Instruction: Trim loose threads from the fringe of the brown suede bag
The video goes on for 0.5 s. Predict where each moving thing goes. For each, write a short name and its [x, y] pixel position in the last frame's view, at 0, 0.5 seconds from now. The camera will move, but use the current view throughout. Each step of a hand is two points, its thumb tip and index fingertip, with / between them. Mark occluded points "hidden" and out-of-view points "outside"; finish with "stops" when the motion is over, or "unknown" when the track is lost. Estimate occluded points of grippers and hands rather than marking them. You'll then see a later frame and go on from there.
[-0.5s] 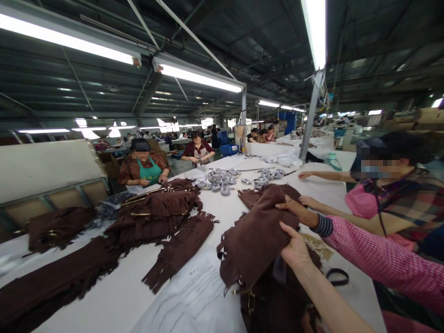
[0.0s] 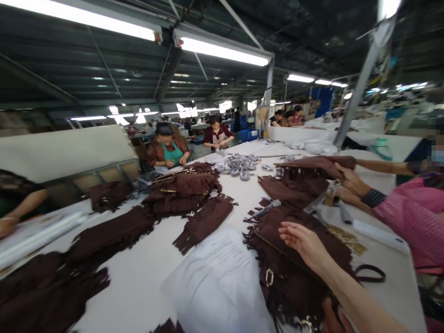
right hand: [286, 229]/[284, 225] outside

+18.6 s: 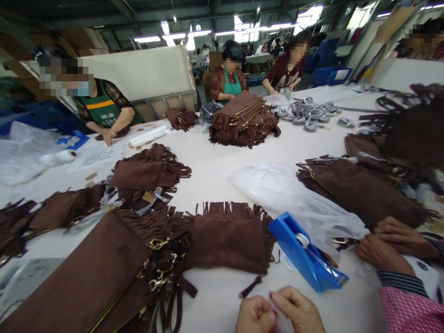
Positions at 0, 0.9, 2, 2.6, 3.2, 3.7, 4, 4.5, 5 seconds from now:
small clear plastic sleeve: [276, 314] hidden outside outside [277, 316] [272, 311] [269, 314] [268, 312] [268, 309]
left hand: [281, 312]/[271, 319] [256, 296]/[261, 289] [277, 295]/[265, 292] [278, 296]/[267, 294] [263, 268]/[260, 276] [264, 270]/[260, 281] [264, 270]/[258, 283] [264, 271]/[259, 285] [260, 275]/[255, 289]

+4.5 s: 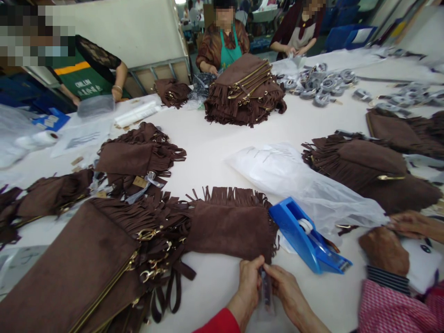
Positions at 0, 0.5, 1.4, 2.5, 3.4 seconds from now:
small clear plastic sleeve: [266, 293] [266, 290] [262, 282] [256, 270] [261, 274]
piece of clear tape: hidden hidden hidden [351, 272] [263, 274]
left hand: [262, 255]/[256, 268] [258, 259]/[253, 272] [260, 282]/[262, 277] [258, 271]/[261, 270] [263, 276]/[267, 278]
right hand: [264, 264]/[263, 273] [261, 271]/[267, 276] [264, 272]/[269, 276] [362, 282]/[357, 286] [263, 274]/[268, 283]

